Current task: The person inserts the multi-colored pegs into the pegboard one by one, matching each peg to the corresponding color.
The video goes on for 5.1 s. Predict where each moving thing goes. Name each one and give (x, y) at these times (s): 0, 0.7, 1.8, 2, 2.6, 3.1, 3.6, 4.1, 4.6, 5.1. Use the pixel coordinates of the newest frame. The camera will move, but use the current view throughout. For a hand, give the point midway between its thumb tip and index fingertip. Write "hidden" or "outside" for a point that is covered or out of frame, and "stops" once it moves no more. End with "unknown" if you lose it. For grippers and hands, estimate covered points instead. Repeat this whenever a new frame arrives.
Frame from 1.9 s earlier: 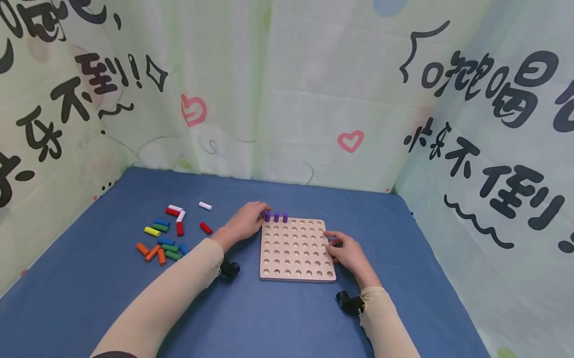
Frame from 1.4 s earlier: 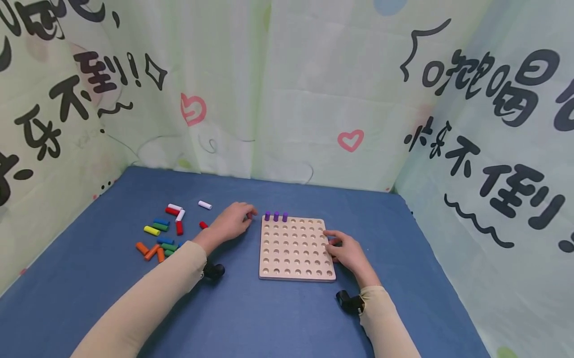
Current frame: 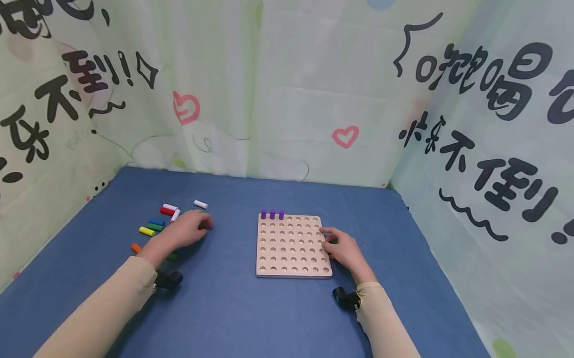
red peg: hidden (197, 228) (221, 212) (225, 211) (242, 218) (255, 220) (261, 222) stops
left hand: (220, 228) (210, 226) (233, 213) (237, 212) (252, 213) (264, 216) (271, 217) (274, 218) (271, 219) (268, 221)

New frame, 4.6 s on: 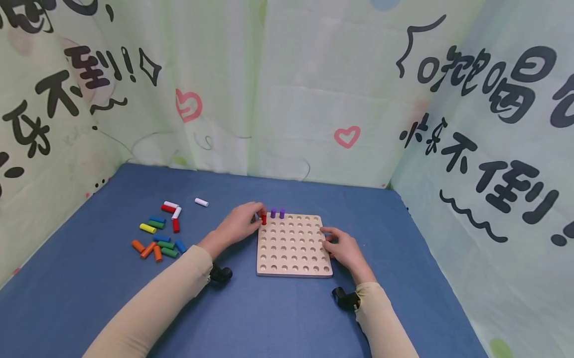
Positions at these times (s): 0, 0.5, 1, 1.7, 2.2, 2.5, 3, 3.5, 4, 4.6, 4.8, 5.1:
red peg: (176, 226) (176, 226) (176, 226) (176, 226) (176, 226) (176, 226) hidden hidden hidden (181, 218) (181, 239) (188, 239)
left hand: (272, 218) (269, 220) (264, 221) (254, 220) (243, 219) (237, 219) (225, 218) (214, 219) (204, 218) (192, 223) (196, 224) (199, 238)

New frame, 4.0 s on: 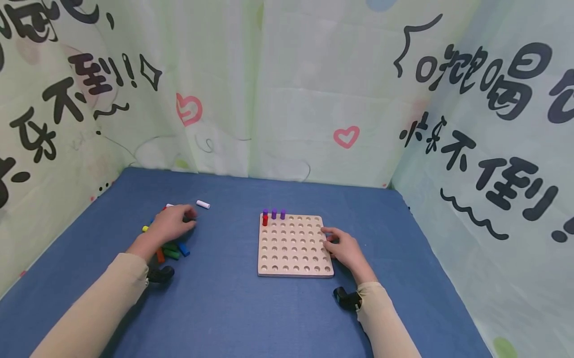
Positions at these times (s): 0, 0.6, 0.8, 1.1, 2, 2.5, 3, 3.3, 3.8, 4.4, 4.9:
red peg: hidden (183, 220) (183, 240) (190, 240) (208, 218) (218, 216) (228, 215) (237, 220) (254, 214) (269, 213) (274, 217)
left hand: (206, 219) (194, 224) (197, 226) (201, 240) (220, 220) (231, 218) (241, 217) (248, 216) (264, 210) (277, 210) (283, 214)

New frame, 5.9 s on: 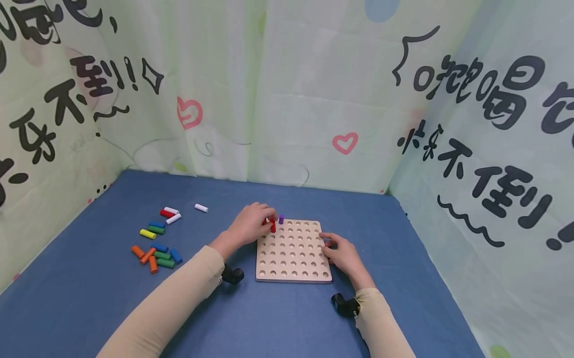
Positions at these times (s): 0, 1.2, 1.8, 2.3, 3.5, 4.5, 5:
left hand: (282, 222) (281, 220) (275, 221) (265, 219) (214, 214) (181, 214) (180, 217)

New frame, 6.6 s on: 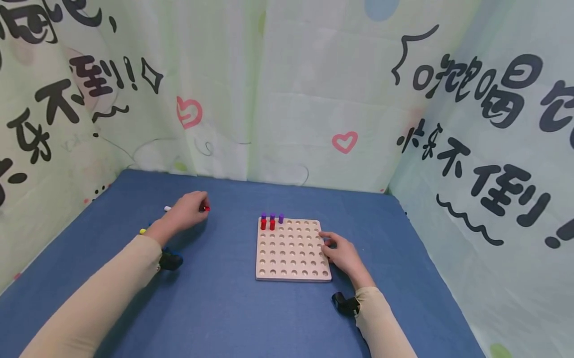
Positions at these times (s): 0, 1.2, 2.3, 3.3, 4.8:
red peg: (206, 208) (246, 217) (272, 212) (282, 224) (282, 225)
left hand: (217, 211) (258, 213) (281, 212) (291, 219) (277, 216)

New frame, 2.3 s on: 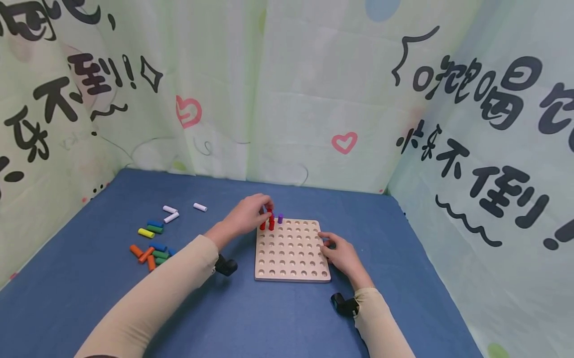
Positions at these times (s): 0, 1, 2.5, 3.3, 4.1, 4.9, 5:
red peg: (271, 212) (281, 224) stops
white peg: (199, 207) (199, 207) (199, 207) hidden hidden (212, 211) (214, 211)
left hand: (281, 212) (290, 219) (276, 216) (233, 210) (212, 212) (223, 212) (224, 213)

